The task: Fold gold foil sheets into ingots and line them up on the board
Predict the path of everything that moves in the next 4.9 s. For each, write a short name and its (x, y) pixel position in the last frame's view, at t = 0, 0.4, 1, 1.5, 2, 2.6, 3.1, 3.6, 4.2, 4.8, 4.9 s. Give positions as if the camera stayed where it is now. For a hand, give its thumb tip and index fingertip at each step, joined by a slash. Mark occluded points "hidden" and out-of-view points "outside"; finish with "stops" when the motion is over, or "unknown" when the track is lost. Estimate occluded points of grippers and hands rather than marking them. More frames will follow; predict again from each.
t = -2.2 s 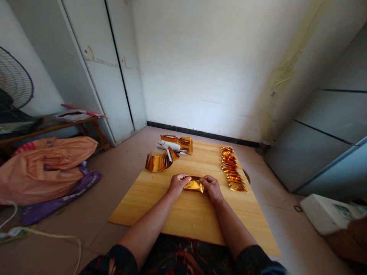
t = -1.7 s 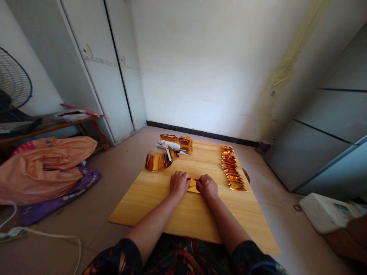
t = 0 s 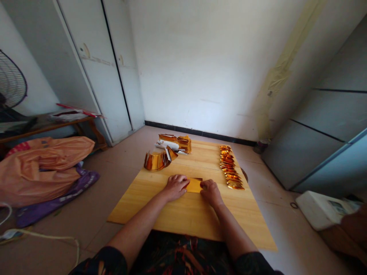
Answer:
left hand: (185, 190)/(191, 183) (183, 190)/(191, 183) (184, 190)/(191, 183) (187, 192)/(189, 185) (186, 177)/(185, 180) (185, 178)/(184, 179) (186, 178)/(187, 177) (187, 180)/(189, 182) (185, 181)/(188, 181) (181, 180)/(187, 180) (181, 181)/(188, 177)
right hand: (205, 189)/(200, 187) (204, 186)/(201, 187) (199, 189)/(199, 178) (197, 188)/(197, 190) (198, 176)/(199, 180) (197, 176)/(198, 178) (197, 178)/(198, 177) (194, 179)/(195, 179) (195, 184)/(196, 180) (202, 183)/(200, 179) (201, 182)/(200, 180)

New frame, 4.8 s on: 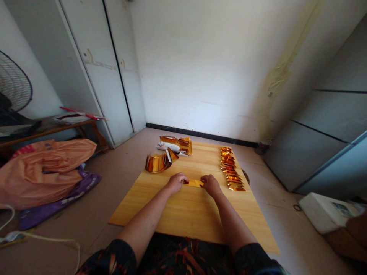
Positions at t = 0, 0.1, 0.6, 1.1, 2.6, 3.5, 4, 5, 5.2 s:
right hand: (203, 185)/(201, 181) (202, 184)/(201, 181) (203, 184)/(201, 181) (204, 184)/(201, 183) (202, 185)/(201, 186) (203, 184)/(204, 185) (199, 183)/(197, 185) (194, 186)/(198, 182) (200, 187)/(199, 185)

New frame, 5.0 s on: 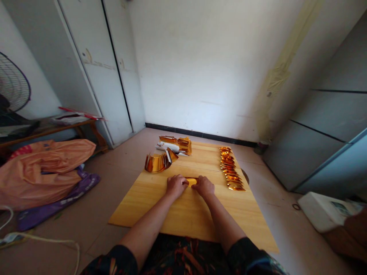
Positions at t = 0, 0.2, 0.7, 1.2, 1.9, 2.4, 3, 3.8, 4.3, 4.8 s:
left hand: (186, 184)/(188, 184) (185, 184)/(188, 184) (183, 184)/(188, 184) (187, 184)/(188, 184) (186, 184)/(188, 184) (184, 184)/(188, 184) (188, 183)/(190, 185) (188, 182)/(191, 183) (187, 185)/(191, 185) (187, 192)/(190, 192)
right hand: (194, 186)/(198, 182) (200, 187)/(199, 185) (203, 183)/(200, 184) (199, 184)/(200, 182) (191, 185)/(200, 180) (203, 186)/(201, 183) (202, 186)/(201, 183) (202, 187)/(201, 183) (201, 189)/(201, 187) (203, 185)/(204, 179)

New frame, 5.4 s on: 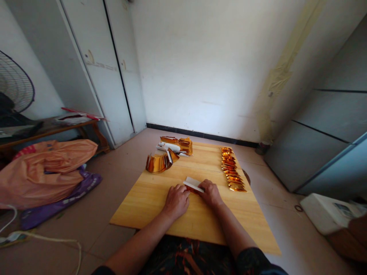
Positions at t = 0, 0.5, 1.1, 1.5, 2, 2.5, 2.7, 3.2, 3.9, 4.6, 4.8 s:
left hand: (188, 198)/(191, 196) (186, 198)/(189, 197) (190, 199)/(195, 193) (193, 200)/(196, 191) (196, 200)/(196, 190) (196, 201)/(196, 189) (196, 201)/(196, 191) (193, 194)/(197, 190) (196, 201)/(196, 189) (194, 198)/(196, 192) (195, 196)/(195, 192)
right hand: (196, 189)/(198, 190) (198, 198)/(194, 193) (198, 201)/(194, 195) (203, 191)/(201, 189) (202, 185)/(200, 178) (202, 183)/(199, 182) (199, 185)/(198, 186) (198, 189)/(197, 189) (203, 193)/(201, 192) stops

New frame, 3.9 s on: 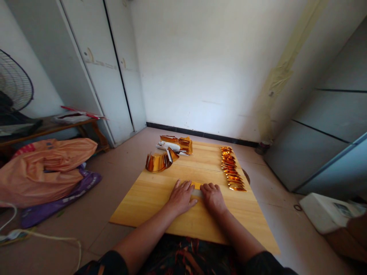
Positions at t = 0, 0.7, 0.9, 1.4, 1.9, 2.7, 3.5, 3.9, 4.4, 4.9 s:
left hand: (196, 200)/(196, 188) (194, 197)/(195, 191) (195, 196)/(195, 191) (194, 193)/(194, 191) (192, 193)/(193, 192) (192, 195)/(196, 192) (192, 196)/(195, 194) (195, 191)/(195, 192) (194, 191)/(193, 190) (191, 188)/(196, 188)

